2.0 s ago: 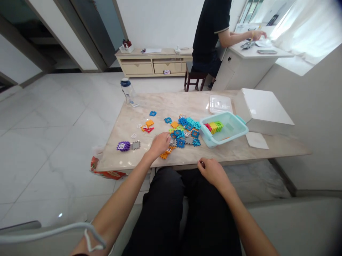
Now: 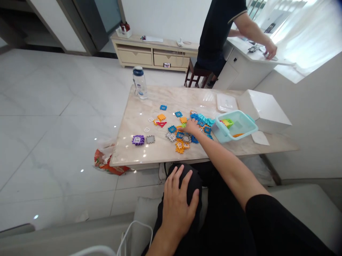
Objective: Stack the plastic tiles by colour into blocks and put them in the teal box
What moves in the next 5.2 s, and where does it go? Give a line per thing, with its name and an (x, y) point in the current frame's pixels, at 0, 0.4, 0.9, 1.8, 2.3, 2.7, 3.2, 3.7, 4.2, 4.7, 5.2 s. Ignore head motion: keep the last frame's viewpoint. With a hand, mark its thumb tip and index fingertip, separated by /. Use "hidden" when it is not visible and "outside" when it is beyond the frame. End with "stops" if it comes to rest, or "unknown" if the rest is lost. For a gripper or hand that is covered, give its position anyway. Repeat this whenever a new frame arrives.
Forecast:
lime green square tile: (185, 126) (185, 126) (185, 126) (185, 126) (172, 132) (178, 128) (193, 173) (176, 169) (174, 167) (191, 163) (217, 179)
lime green square tile: hidden hidden hidden hidden hidden hidden hidden (186, 124) (183, 124) (213, 149) (226, 179)
left hand: (193, 189)/(192, 172) (194, 189)/(194, 171) (194, 187)/(194, 171) (194, 188)/(194, 172) (193, 185)/(194, 171) (195, 185)/(195, 170) (199, 173)/(197, 174) (171, 169)/(175, 166) (176, 167)/(177, 166) (201, 166)/(196, 167) (222, 183)/(218, 190)
right hand: (179, 128)/(188, 122) (181, 128)/(186, 123) (183, 129)/(187, 123) (175, 129)/(175, 125) (172, 136)/(171, 129) (179, 128)/(177, 126) (200, 151)/(198, 155) (184, 126)/(189, 124) (183, 124)/(185, 119) (219, 147)/(213, 143) (223, 182)/(220, 175)

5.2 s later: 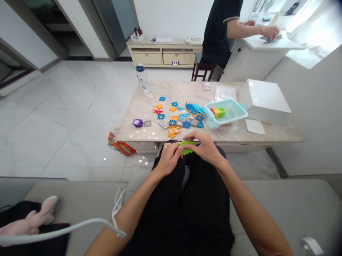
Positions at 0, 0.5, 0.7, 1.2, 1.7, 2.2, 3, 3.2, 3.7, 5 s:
lime green square tile: (185, 149) (180, 147) (182, 147) (180, 147) (181, 147) (181, 147) (180, 148) (180, 148) (181, 147) (222, 107)
lime green square tile: (187, 145) (181, 145) (182, 145) (181, 145) (181, 145) (181, 145) (181, 146) (180, 146) (182, 144) (223, 106)
left hand: (183, 147)/(183, 155) (184, 147)/(180, 154) (183, 147)/(181, 153) (183, 147)/(181, 153) (182, 147)/(180, 152) (182, 148)/(178, 155) (182, 149)/(179, 156) (181, 148)/(179, 154) (182, 148)/(181, 149) (176, 143)/(179, 138)
right hand: (181, 145)/(182, 141) (183, 153)/(178, 137) (185, 151)/(180, 136) (184, 151)/(180, 136) (185, 153)/(186, 136) (184, 152)/(185, 136) (185, 152)/(181, 139) (184, 153)/(185, 137) (187, 149)/(187, 146) (223, 106)/(224, 106)

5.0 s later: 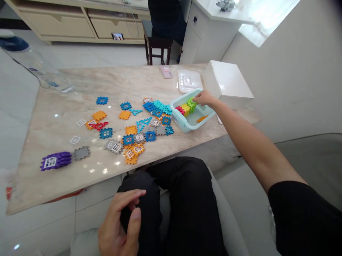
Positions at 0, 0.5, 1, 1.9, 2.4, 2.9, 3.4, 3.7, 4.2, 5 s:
blue square tile: (128, 140) (128, 140) (128, 140) (128, 140) (128, 140) (128, 140) (128, 140) (128, 140) (128, 142) (151, 142)
left hand: (135, 208)/(140, 195) (138, 201)/(140, 190) (150, 198)/(148, 183) outside unknown
right hand: (192, 102)/(194, 102) (197, 100)/(198, 99) (182, 174)/(181, 171) (184, 242)/(192, 225) (184, 228)/(192, 208) outside outside (183, 214)/(175, 194) (143, 149)/(130, 140) (148, 127)/(145, 117)

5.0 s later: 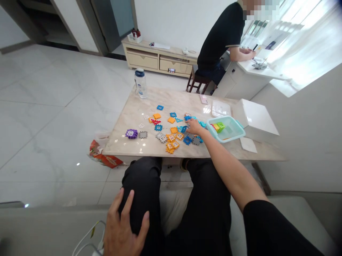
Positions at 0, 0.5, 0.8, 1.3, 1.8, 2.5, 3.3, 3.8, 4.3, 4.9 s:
orange tile stack with white insert: hidden hidden hidden (179, 144) (175, 139) (184, 132) (181, 126) (179, 126) (178, 124) (178, 120)
left hand: (145, 209)/(132, 191) (166, 143)/(167, 141) (175, 133)/(174, 134) (170, 147)/(169, 142) (169, 151)/(170, 141) (171, 145)/(172, 141) (178, 134)/(179, 128) (184, 131)/(178, 132) (182, 127)/(177, 130) (182, 122)/(177, 128)
right hand: (187, 130)/(187, 123) (178, 149)/(171, 143) (177, 148)/(173, 142) (180, 150)/(178, 142) (177, 146)/(177, 139) (187, 133)/(188, 132) (182, 128)/(182, 127) (180, 128)/(179, 128) (176, 131)/(178, 128) (178, 127)/(177, 116)

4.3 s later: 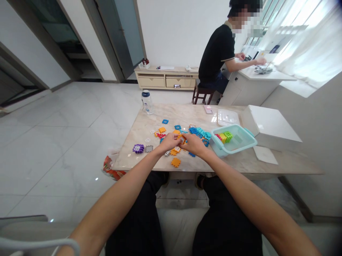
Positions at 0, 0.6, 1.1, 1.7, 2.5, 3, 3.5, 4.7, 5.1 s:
orange tile stack with white insert: (180, 137) (179, 133) (180, 133) (181, 133) (174, 144) (180, 136) (180, 135) (181, 132) (177, 135)
left hand: (183, 140)/(179, 143) (183, 135)/(179, 141) (183, 133)/(179, 141) (185, 132)/(180, 141) (181, 150)/(178, 152) (182, 132)/(184, 139) (182, 134)/(185, 137) (183, 131)/(181, 139) (178, 134)/(177, 138)
right hand: (178, 144)/(181, 140) (181, 140)/(178, 129) (182, 139)/(178, 128) (181, 139)/(179, 128) (177, 149)/(171, 145) (178, 142)/(178, 133) (177, 142)/(177, 130) (182, 137)/(181, 128) (178, 139)/(177, 134)

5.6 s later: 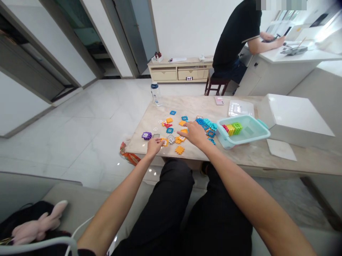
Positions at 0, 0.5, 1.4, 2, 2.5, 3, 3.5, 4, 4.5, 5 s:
orange tile stack with white insert: (164, 142) (165, 146) (165, 147) stops
solid orange square tile: (180, 150) (180, 150) (180, 150) (178, 149) (169, 140) (164, 140) (165, 140) (181, 150) stops
left hand: (167, 141)/(164, 141) (165, 146)/(163, 147) (164, 147)/(160, 146) (167, 170)/(170, 159) (152, 159)/(152, 153) (165, 143)/(161, 144) (162, 145)/(161, 144) (161, 168)/(161, 157) (149, 166)/(149, 155) (149, 165)/(150, 157)
right hand: (178, 132)/(183, 127) (189, 133)/(189, 133) (190, 139)/(190, 140) (176, 154)/(178, 144) (170, 142)/(168, 139) (166, 138)/(163, 136) (166, 146)/(164, 137) (180, 154)/(182, 148) (180, 143)/(180, 136) (178, 144)/(178, 136)

